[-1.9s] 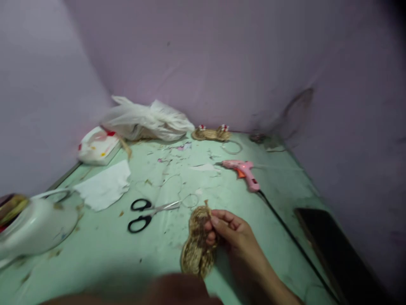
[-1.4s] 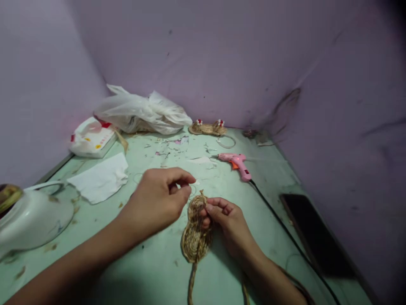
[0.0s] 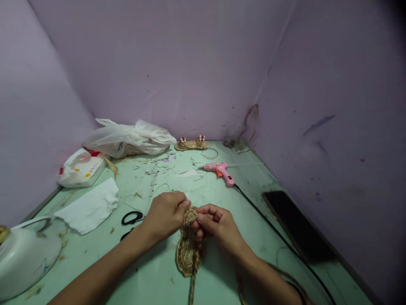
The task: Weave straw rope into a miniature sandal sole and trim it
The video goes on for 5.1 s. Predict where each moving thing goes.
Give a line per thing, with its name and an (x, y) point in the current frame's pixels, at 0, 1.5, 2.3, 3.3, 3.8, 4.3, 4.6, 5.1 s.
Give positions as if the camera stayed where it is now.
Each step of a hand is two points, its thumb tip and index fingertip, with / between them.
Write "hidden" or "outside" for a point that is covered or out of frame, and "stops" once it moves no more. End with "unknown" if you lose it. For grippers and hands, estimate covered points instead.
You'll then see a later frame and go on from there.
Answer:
braided straw rope: (196, 215) (185, 219) (169, 203) (162, 200) (164, 196) (163, 193) (163, 199) (165, 192)
left hand: (187, 202)/(181, 214) (163, 181)/(163, 187) (150, 176)/(148, 179) (167, 180)/(161, 189) (169, 182)/(162, 192) (156, 172)/(151, 180) (161, 172)/(158, 180) (166, 179)/(158, 188)
right hand: (194, 215)/(197, 215) (188, 227)/(180, 235) (168, 209)/(166, 206) (160, 203)/(163, 219) (161, 200)/(165, 217) (161, 198)/(158, 205) (159, 203)/(157, 216) (163, 194)/(161, 201)

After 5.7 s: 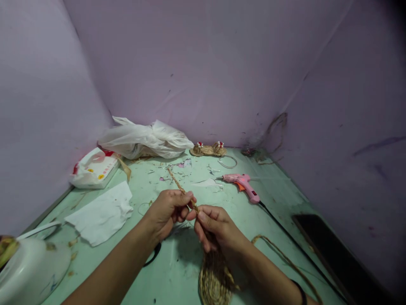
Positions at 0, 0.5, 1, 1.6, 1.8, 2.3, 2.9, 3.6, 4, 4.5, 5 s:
left hand: (195, 192)/(194, 202) (201, 201)/(188, 211) (198, 196)/(190, 204) (200, 198)/(189, 211) (197, 199)/(184, 210) (191, 192)/(178, 202) (193, 194)/(182, 204) (203, 198)/(191, 208) (203, 199)/(191, 208) (201, 200)/(191, 208) (196, 206)/(191, 211)
right hand: (196, 211)/(193, 222) (197, 213)/(198, 219) (193, 221)/(193, 224) (193, 215)/(197, 221) (193, 218)/(195, 224) (192, 218)/(193, 209) (195, 211)/(194, 220) (197, 211)/(199, 225) (197, 220)/(198, 223) (197, 210)/(195, 216) (197, 213)/(198, 218)

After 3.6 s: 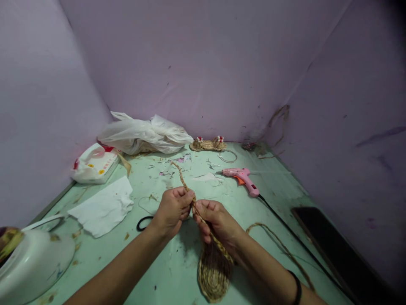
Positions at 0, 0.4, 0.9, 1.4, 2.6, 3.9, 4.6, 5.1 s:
braided straw rope: (195, 207) (196, 205) (195, 201) (193, 206) (199, 195) (216, 218) (218, 220) (218, 231)
left hand: (200, 191)/(189, 201) (201, 191)/(189, 200) (199, 193)/(189, 201) (195, 199)/(189, 203) (192, 189)/(193, 201) (201, 226)/(204, 222) (201, 225)/(208, 226) (200, 229)/(205, 226)
right hand: (195, 203)/(197, 217) (195, 211)/(196, 215) (195, 202)/(193, 208) (195, 205)/(196, 210) (202, 195)/(204, 202) (232, 233)/(227, 229) (234, 233)/(225, 229) (235, 239)/(228, 236)

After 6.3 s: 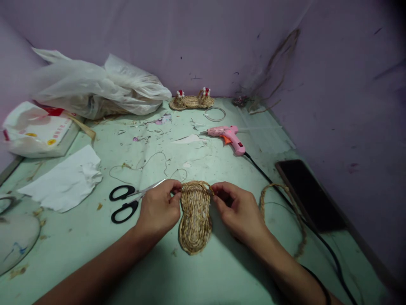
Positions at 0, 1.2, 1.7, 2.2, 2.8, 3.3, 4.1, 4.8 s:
braided straw rope: (197, 188) (198, 197) (198, 191) (197, 193) stops
right hand: (215, 197)/(209, 192) (214, 205)/(211, 206) (214, 196)/(209, 195) (213, 197)/(210, 198) stops

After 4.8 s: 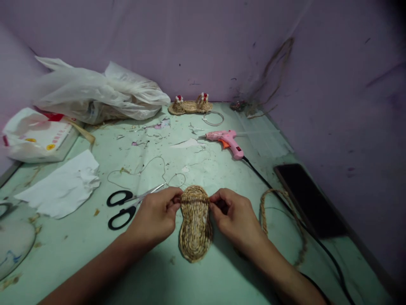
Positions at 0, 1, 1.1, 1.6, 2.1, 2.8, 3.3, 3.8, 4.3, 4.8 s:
right hand: (213, 205)/(209, 206) (212, 206)/(208, 206) (212, 206)/(208, 206) (214, 205)/(207, 202) (215, 206)/(207, 202) (215, 207)/(208, 204) (221, 210)/(211, 206) (218, 205)/(212, 209) stops

